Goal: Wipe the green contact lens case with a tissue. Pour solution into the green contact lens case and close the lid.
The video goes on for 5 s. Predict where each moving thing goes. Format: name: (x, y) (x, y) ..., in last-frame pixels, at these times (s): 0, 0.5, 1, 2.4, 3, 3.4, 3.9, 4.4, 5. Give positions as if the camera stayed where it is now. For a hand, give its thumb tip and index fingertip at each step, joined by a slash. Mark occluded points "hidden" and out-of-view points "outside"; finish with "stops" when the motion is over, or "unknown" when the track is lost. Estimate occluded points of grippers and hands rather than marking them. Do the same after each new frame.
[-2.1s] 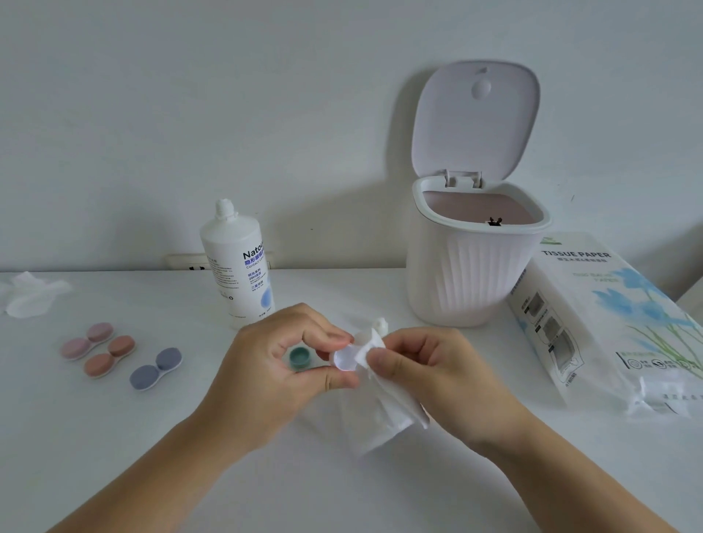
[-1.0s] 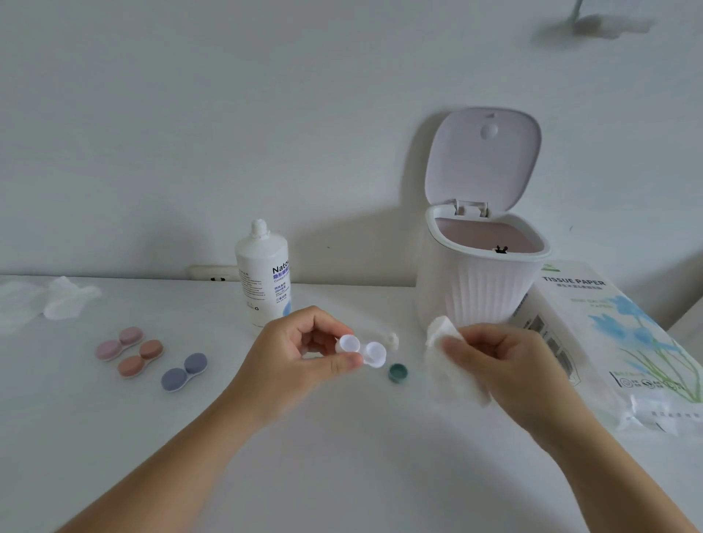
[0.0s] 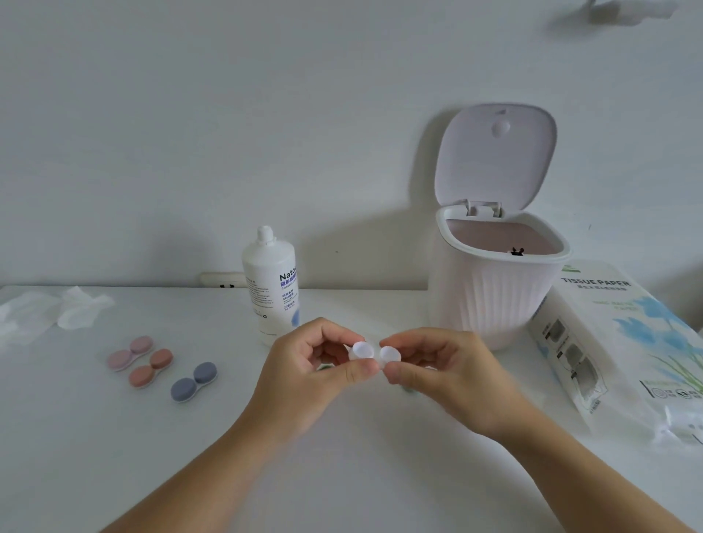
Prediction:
white contact lens case base: (375, 354) (386, 353) (386, 361) (392, 366) (388, 370) stops
white solution bottle: (272, 288) (272, 288) (276, 289) (305, 328) stops
left hand: (378, 361)/(362, 347) (268, 286)/(237, 261) (298, 308)/(274, 285) (299, 351)/(303, 300) (290, 341)/(300, 296) (284, 334)/(300, 293) (273, 326)/(296, 288) (271, 325)/(299, 291) (268, 322)/(298, 290)
right hand: (383, 366)/(382, 358) (394, 365)/(393, 357) (393, 374)/(394, 368) (403, 375)/(395, 364) (395, 377)/(391, 368) (395, 378)/(392, 370) (394, 380)/(391, 375) stops

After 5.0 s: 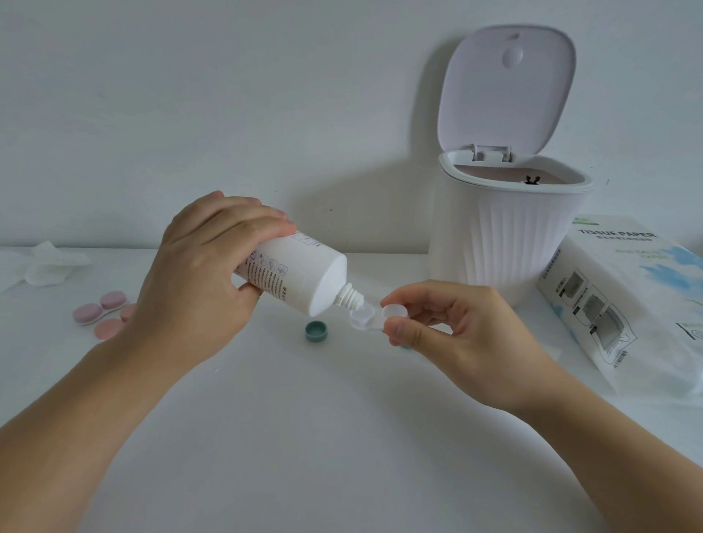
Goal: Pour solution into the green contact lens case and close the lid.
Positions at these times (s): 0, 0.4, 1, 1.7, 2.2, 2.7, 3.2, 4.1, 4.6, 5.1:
white contact lens case base: (378, 316) (378, 314) (379, 314) (376, 317) (365, 371) (370, 372) (358, 371) (384, 323) (391, 313) (384, 323)
white solution bottle: (287, 267) (286, 264) (286, 264) (273, 249) (284, 254) (275, 252) (283, 258) (280, 261) (291, 276) (294, 286)
left hand: (249, 269)/(281, 229) (253, 271)/(281, 227) (255, 269)/(280, 223) (283, 290)/(271, 223) (304, 297)/(277, 229) (291, 261)/(281, 230) (298, 274)/(282, 234) (298, 294)/(277, 233) (296, 317)/(293, 245) (287, 312)/(298, 250)
right hand: (388, 322)/(383, 317) (388, 320)/(384, 315) (387, 318)/(383, 310) (389, 321)/(381, 307) (374, 373)/(366, 357) (378, 363)/(363, 321) (367, 354)/(365, 358) (396, 335)/(390, 323) (401, 324)/(395, 316) (393, 333)/(389, 323)

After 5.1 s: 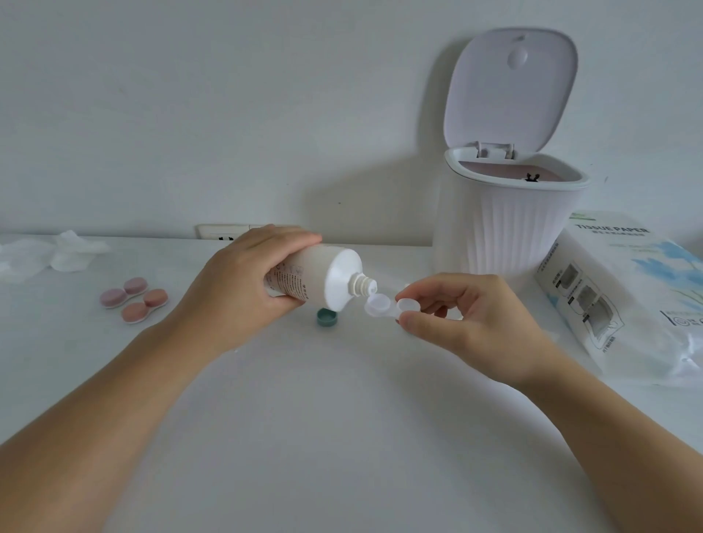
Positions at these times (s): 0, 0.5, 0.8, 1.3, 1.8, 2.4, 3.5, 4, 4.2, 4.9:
white solution bottle: (308, 274) (307, 273) (308, 274) (307, 274) (306, 273) (305, 273) (276, 245) (269, 235) stops
left hand: (301, 298)/(312, 240) (289, 288)/(311, 239) (286, 284)/(311, 239) (285, 283)/(310, 239) (283, 282)/(308, 240) (282, 284)/(308, 240) (298, 265)/(274, 223) (285, 237)/(228, 168) (341, 274)/(331, 230) (377, 325)/(373, 310)

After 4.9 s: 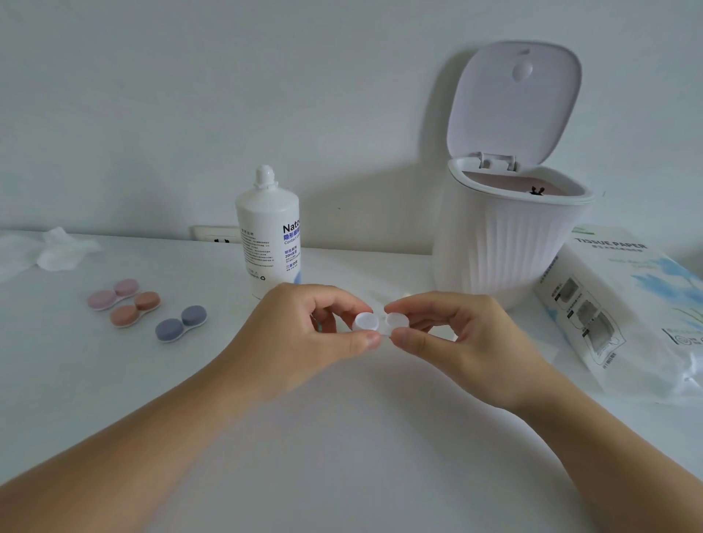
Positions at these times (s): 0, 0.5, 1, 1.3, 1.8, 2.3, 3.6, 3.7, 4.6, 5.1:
green lens case cap: hidden (412, 331) (416, 312) (411, 300) (387, 324) (389, 323) (391, 331) stops
left hand: (378, 337)/(374, 321) (364, 331)/(360, 320) (364, 331)/(360, 322) (365, 335)/(360, 326) (369, 337)/(367, 322) (372, 338)/(368, 320) stops
right hand: (393, 333)/(386, 316) (400, 340)/(414, 323) (404, 316)/(407, 314) (404, 304)/(400, 292) (387, 331)/(372, 310) (388, 333)/(378, 313) (377, 351)/(392, 326) (377, 355)/(383, 316) (386, 340)/(379, 326) (385, 340)/(386, 327)

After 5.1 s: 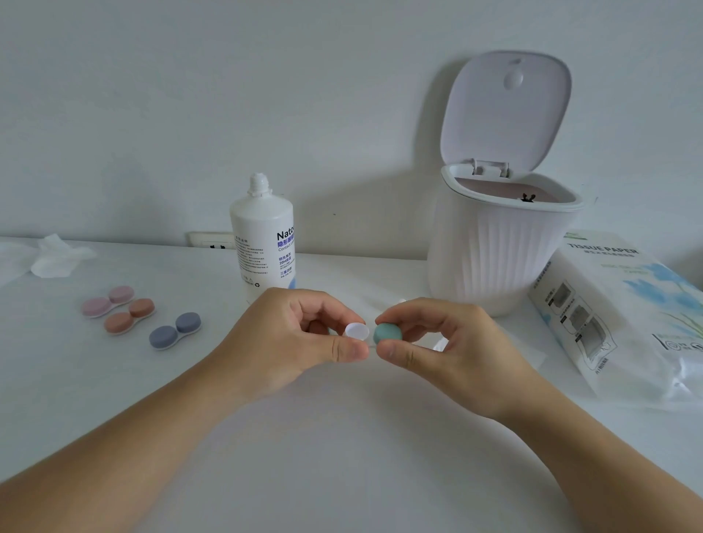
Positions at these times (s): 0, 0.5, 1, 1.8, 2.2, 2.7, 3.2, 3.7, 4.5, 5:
green lens case cap: (324, 330) (324, 330) (319, 330) (363, 328) stops
left hand: (368, 347)/(362, 328) (338, 338)/(348, 304) (330, 333)/(340, 303) (375, 351)/(352, 324) (374, 352)/(367, 325) (359, 342)/(369, 320) (366, 350)/(369, 326) (368, 348)/(357, 318) (368, 347)/(358, 316) (369, 346)/(358, 331)
right hand: (378, 347)/(379, 334) (389, 338)/(390, 327) (386, 343)/(388, 332) (380, 347)/(381, 335) stops

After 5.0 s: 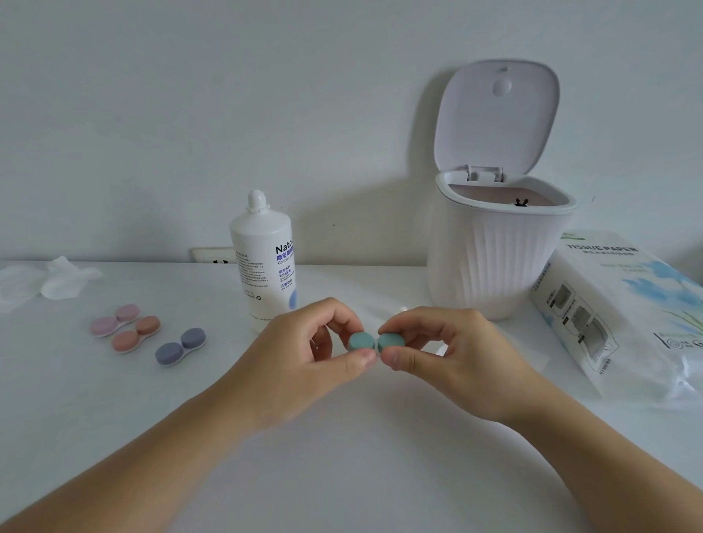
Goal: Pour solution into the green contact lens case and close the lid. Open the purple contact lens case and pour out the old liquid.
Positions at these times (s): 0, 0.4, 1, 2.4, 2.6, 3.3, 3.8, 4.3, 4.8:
purple contact lens case: (181, 346) (181, 346) (181, 346) hidden (178, 347) (277, 372) (382, 385) (373, 381) (371, 386)
left hand: (370, 355)/(359, 341) (377, 362)/(355, 348) (373, 367)/(361, 354) (231, 327)/(225, 323) (198, 332)/(178, 332) (285, 371)/(272, 370) (378, 396)/(369, 383) (375, 405)/(370, 376) (369, 401)/(367, 387)
right hand: (380, 353)/(380, 339) (380, 356)/(378, 342) (377, 363)/(376, 348) (391, 344)/(401, 339) (387, 346)/(401, 344) (390, 349)/(399, 352) (380, 403)/(385, 372) (381, 397)/(386, 374) (378, 395)/(388, 384)

